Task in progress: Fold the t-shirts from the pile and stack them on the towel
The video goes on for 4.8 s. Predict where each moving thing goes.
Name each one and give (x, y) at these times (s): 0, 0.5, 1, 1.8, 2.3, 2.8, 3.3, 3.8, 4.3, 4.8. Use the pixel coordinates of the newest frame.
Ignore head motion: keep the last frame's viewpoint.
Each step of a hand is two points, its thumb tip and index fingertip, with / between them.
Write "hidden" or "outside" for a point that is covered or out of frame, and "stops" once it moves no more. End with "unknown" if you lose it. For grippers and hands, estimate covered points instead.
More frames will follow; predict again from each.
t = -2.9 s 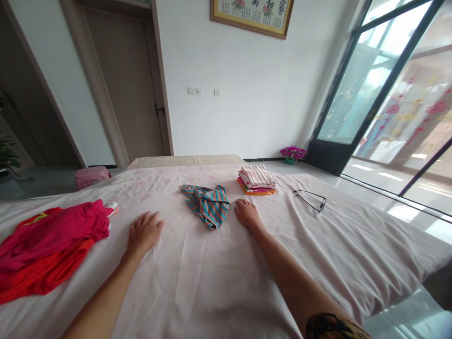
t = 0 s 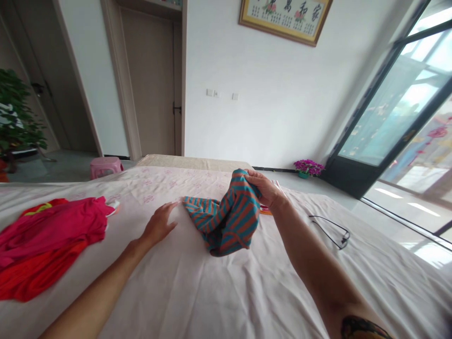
teal and orange striped t-shirt: (230, 217) (247, 214) (199, 215) (194, 197) (193, 203) (188, 210) (189, 217) stops
left hand: (173, 220)/(176, 204) (187, 201)/(190, 203) (144, 187)/(141, 187) unknown
right hand: (244, 178)/(241, 179) (293, 173)/(286, 171) (252, 193)/(245, 188) (239, 212)/(233, 213) (236, 225)/(227, 223) (241, 234)/(231, 239) (236, 217)/(234, 217) (233, 214)/(234, 211) (206, 203)/(208, 195) (214, 202)/(218, 194)

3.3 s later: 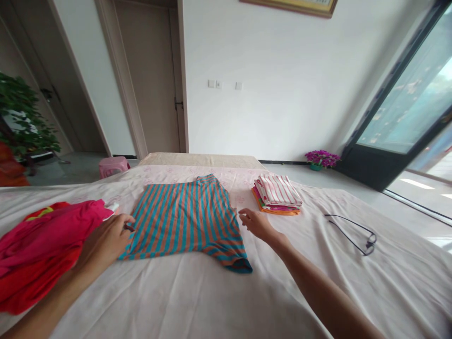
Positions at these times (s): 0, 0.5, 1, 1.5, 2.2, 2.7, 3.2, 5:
left hand: (133, 230)/(140, 221) (165, 231)/(161, 219) (184, 212)/(180, 205) (162, 207)/(157, 200) (177, 238)/(180, 221) (138, 263)/(147, 242) (118, 259)/(128, 252) (121, 242)/(126, 229)
right hand: (240, 219)/(238, 218) (237, 215)/(238, 211) (207, 203)/(210, 194) (216, 202)/(221, 193) (209, 230)/(209, 215) (245, 237)/(238, 228) (237, 252)/(231, 251) (243, 225)/(239, 217)

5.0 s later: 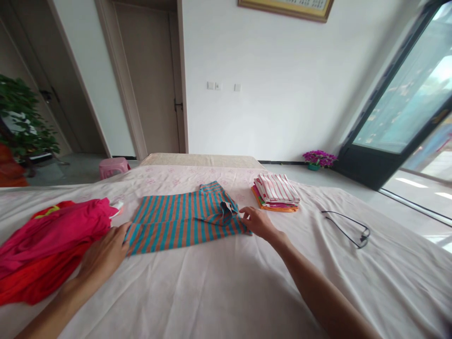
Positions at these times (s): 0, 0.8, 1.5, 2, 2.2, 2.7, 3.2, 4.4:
left hand: (128, 238)/(132, 226) (154, 237)/(164, 233) (206, 208)/(203, 212) (192, 221)/(190, 217) (183, 222)/(183, 217) (194, 242)/(194, 244) (191, 242)/(193, 245) (126, 231)/(123, 232)
right hand: (244, 220)/(240, 213) (236, 210)/(230, 207) (231, 202)/(232, 203) (243, 209)/(246, 219) (241, 224)/(246, 225) (255, 228)/(247, 224) (256, 231)/(249, 230) (218, 219)/(220, 207)

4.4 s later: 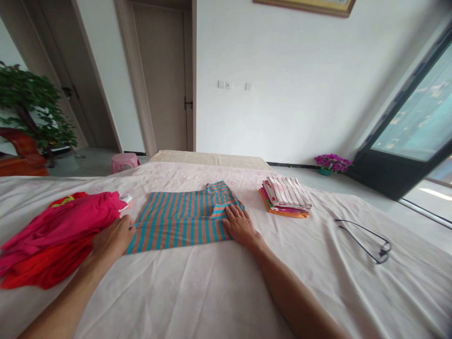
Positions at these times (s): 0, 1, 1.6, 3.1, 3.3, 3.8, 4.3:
left hand: (133, 225)/(131, 226) (211, 208)/(212, 201) (217, 222)/(220, 211) (138, 241)/(140, 235) (136, 241)/(140, 235) (135, 242)/(139, 236) (157, 229)/(160, 224)

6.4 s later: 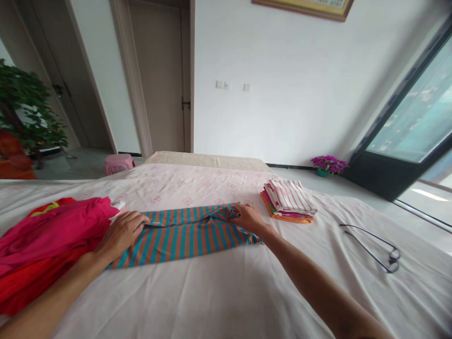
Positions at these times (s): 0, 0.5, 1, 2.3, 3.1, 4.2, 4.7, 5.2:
left hand: (142, 225)/(148, 225) (136, 235)/(142, 235) (128, 240)/(136, 238) (124, 250)/(130, 248) (129, 245)/(131, 243) (139, 200)/(138, 200) unknown
right hand: (234, 218)/(232, 211) (247, 234)/(236, 225) (250, 237)/(239, 233) (257, 244)/(243, 239) (251, 236)/(243, 233) (239, 187)/(237, 188) (238, 186)/(235, 186) (241, 203)/(237, 205)

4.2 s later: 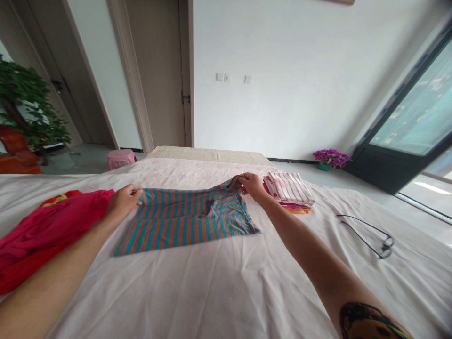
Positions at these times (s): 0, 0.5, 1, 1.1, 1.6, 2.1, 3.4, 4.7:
teal and orange striped t-shirt: (189, 218) (189, 218) (188, 223) (187, 224) (187, 224) (185, 225) (190, 228) (187, 227)
right hand: (239, 179)/(237, 180) (237, 178)/(234, 178) (240, 195)/(236, 196) (240, 198)/(237, 199) (245, 213)/(243, 212) (234, 207)/(230, 208) (248, 221)/(254, 228) (243, 202)/(241, 201)

